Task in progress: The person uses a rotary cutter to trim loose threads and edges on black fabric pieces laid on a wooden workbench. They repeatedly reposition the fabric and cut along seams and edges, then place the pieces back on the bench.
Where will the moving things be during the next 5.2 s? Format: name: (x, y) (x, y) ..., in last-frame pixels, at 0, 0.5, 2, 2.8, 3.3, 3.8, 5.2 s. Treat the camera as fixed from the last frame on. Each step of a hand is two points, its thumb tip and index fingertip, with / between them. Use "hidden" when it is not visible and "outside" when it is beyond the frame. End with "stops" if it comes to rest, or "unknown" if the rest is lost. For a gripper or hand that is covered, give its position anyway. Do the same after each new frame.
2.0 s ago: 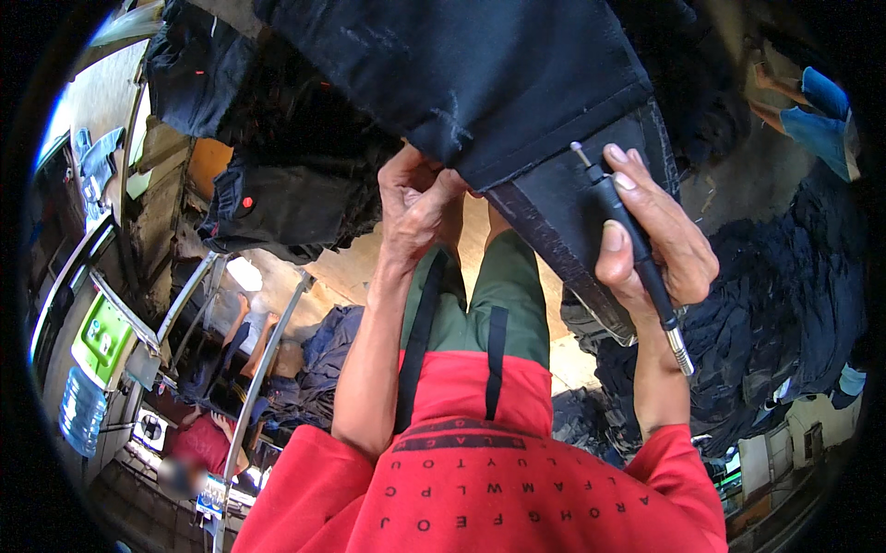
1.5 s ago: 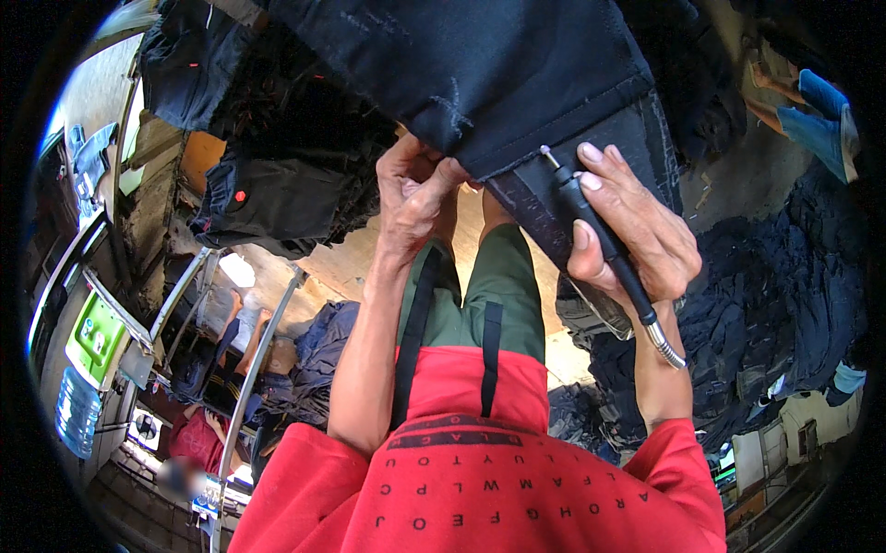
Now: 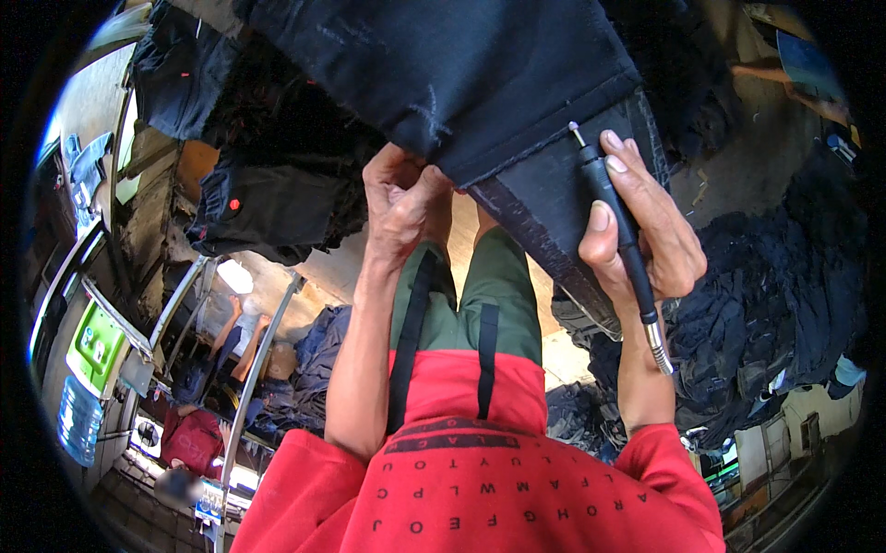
black rotary tool handpiece: (619, 228) (631, 225) (661, 157) (723, 402) (693, 395) (622, 419) (630, 368)
black denim shorts with red tag: (450, 66) (448, 63) (547, 56) (633, 287) (363, 187) (179, 67) (179, 67)
black denim shorts with red tag: hidden hidden hidden hidden (541, 417) (541, 417) (668, 316)
left hand: (448, 169)/(441, 142) (446, 172)/(442, 142) outside (581, 355)/(586, 341) (327, 401)/(321, 386) unknown
right hand: (600, 195)/(613, 156) (612, 190)/(627, 151) (629, 70)/(663, 54) (743, 377)/(753, 372) (699, 361)/(723, 345) (627, 384)/(651, 368) (644, 344)/(660, 354)

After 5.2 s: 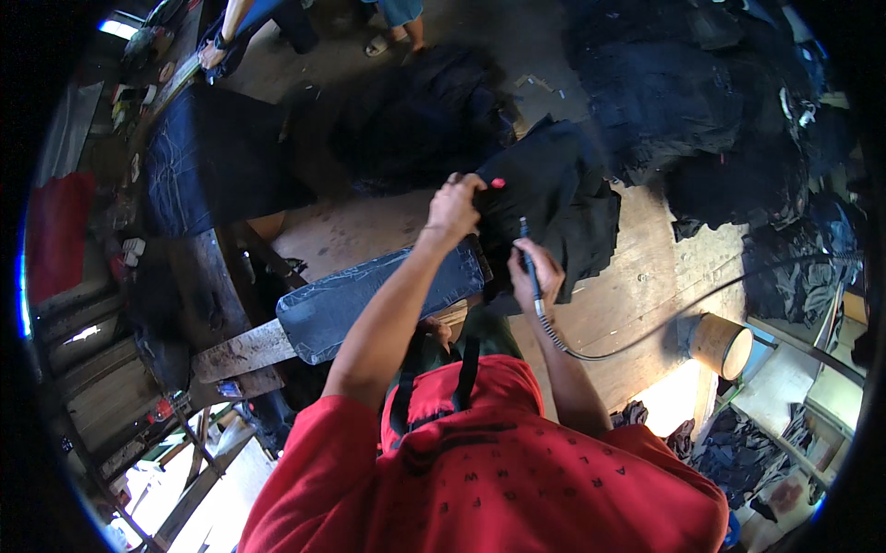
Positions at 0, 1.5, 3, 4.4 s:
black rotary tool handpiece: (532, 270) (374, 278) (346, 320) (349, 312)
black denim shorts with red tag: (543, 200) (363, 307) stops
left hand: (468, 215)/(476, 185) (333, 317)/(299, 305) (331, 324)/(291, 315) (334, 323)/(292, 316)
right hand: (516, 253)/(519, 242) (359, 278)/(351, 269) (341, 318)/(326, 311) (346, 311)/(329, 304)

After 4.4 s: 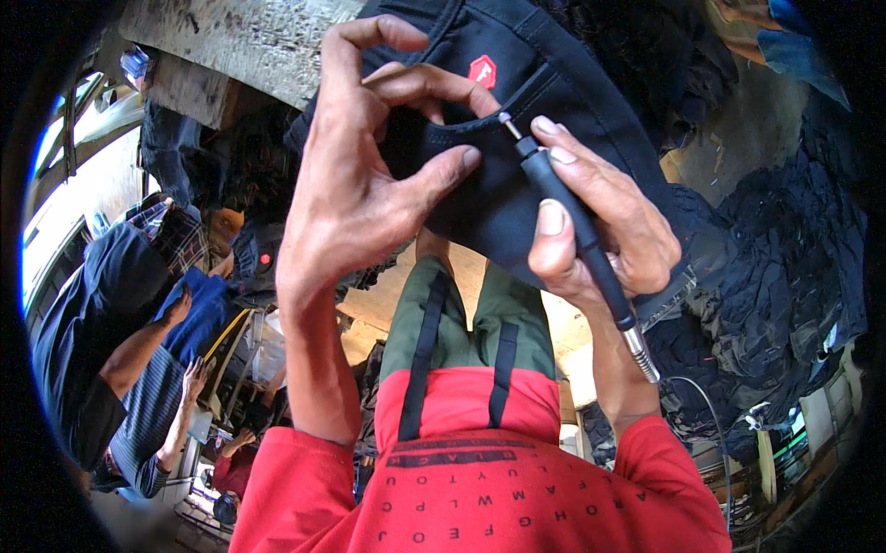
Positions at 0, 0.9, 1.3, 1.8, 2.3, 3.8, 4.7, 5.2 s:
black rotary tool handpiece: (576, 221) (584, 210) (588, 203) (596, 197) (586, 206) (622, 193) (652, 188) (603, 80)
black denim shorts with red tag: (512, 159) (513, 157) (507, 156) (506, 156) (499, 163) (511, 158) (511, 143) (414, 70)
left hand: (479, 157)/(419, 38) (471, 156)/(416, 40) (465, 155)/(423, 42) (467, 156)/(431, 46) (474, 155)/(426, 42) (473, 150)/(399, 32) (543, 67)/(545, 70) outside
right hand: (552, 193)/(559, 147) (558, 181)/(568, 138) (561, 181)/(581, 127) (567, 171)/(590, 121) (561, 181)/(579, 128) (612, 170)/(612, 126) (605, 125)/(650, 118) (550, 18)/(584, 10)

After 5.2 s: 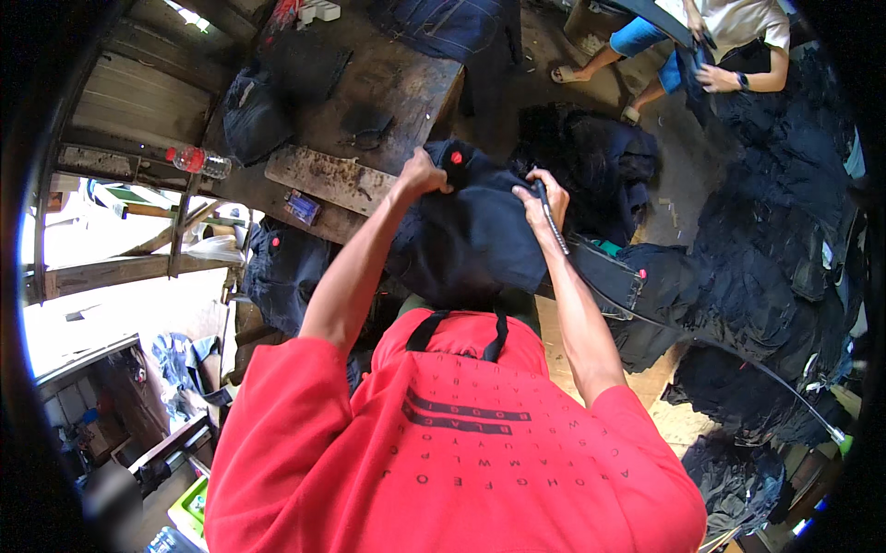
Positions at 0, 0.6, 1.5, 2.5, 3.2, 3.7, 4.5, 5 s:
black rotary tool handpiece: (547, 207) (553, 217) (532, 239) (532, 239) (524, 230) (525, 227) (534, 231) (537, 237)
black denim shorts with red tag: (471, 228) (481, 250) (481, 237) (484, 245) stops
left hand: (451, 191)/(422, 162) (512, 228)/(483, 185) (476, 198)/(453, 186) (466, 199)/(446, 188) (468, 200)/(448, 188) (466, 201)/(446, 189) (475, 199)/(453, 187) (465, 200)/(445, 188)
right hand: (519, 190)/(530, 181) (516, 205)/(534, 190) (513, 232)/(506, 219) (517, 234)/(507, 221) (509, 225)/(500, 212) (511, 220)/(502, 205) (522, 226)/(513, 210) (528, 232)/(516, 219)

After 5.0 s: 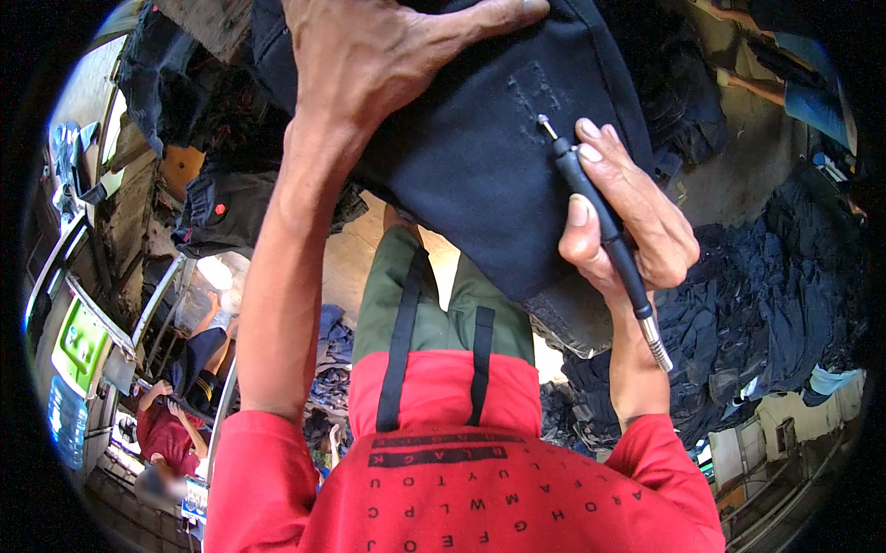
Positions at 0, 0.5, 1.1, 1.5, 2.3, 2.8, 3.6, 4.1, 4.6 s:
black rotary tool handpiece: (602, 221) (608, 215) (577, 234) (578, 227) (582, 207) (594, 200) (601, 233) (595, 252) (579, 313)
black denim shorts with red tag: (471, 131) (463, 130) (463, 147) (466, 134) (457, 124) (461, 126) (466, 131) (476, 135) (502, 122)
left hand: (495, 9)/outside (514, 8)/outside (501, 15)/outside (496, 4)/outside (504, 6)/outside (498, 6)/outside (511, 5)/outside (520, 13)/outside outside
right hand: (590, 187)/(589, 140) (596, 179)/(601, 135) (564, 194)/(564, 148) (565, 195)/(565, 149) (566, 170)/(565, 126) (573, 160)/(579, 116) (584, 198)/(591, 155) (572, 208)/(578, 172) (561, 279)/(567, 244)

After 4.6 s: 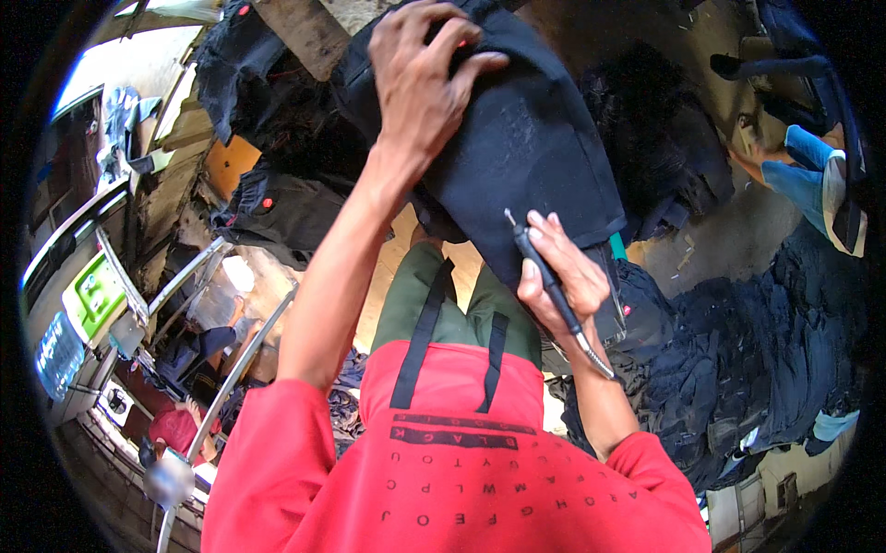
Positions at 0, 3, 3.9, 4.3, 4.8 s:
black rotary tool handpiece: (547, 281) (532, 261) (625, 239) (627, 257) (534, 326)
black denim shorts with red tag: (498, 145) (493, 145) (471, 130) (468, 143) (476, 176)
left hand: (502, 59)/(475, 31) (500, 5)/outside (511, 245)/(504, 185) (501, 253)/(490, 222) (496, 257)/(484, 222)
right hand: (535, 255)/(537, 226) (532, 245)/(536, 212) (601, 196)/(613, 189) (608, 205)/(626, 197) (528, 297)/(531, 280)

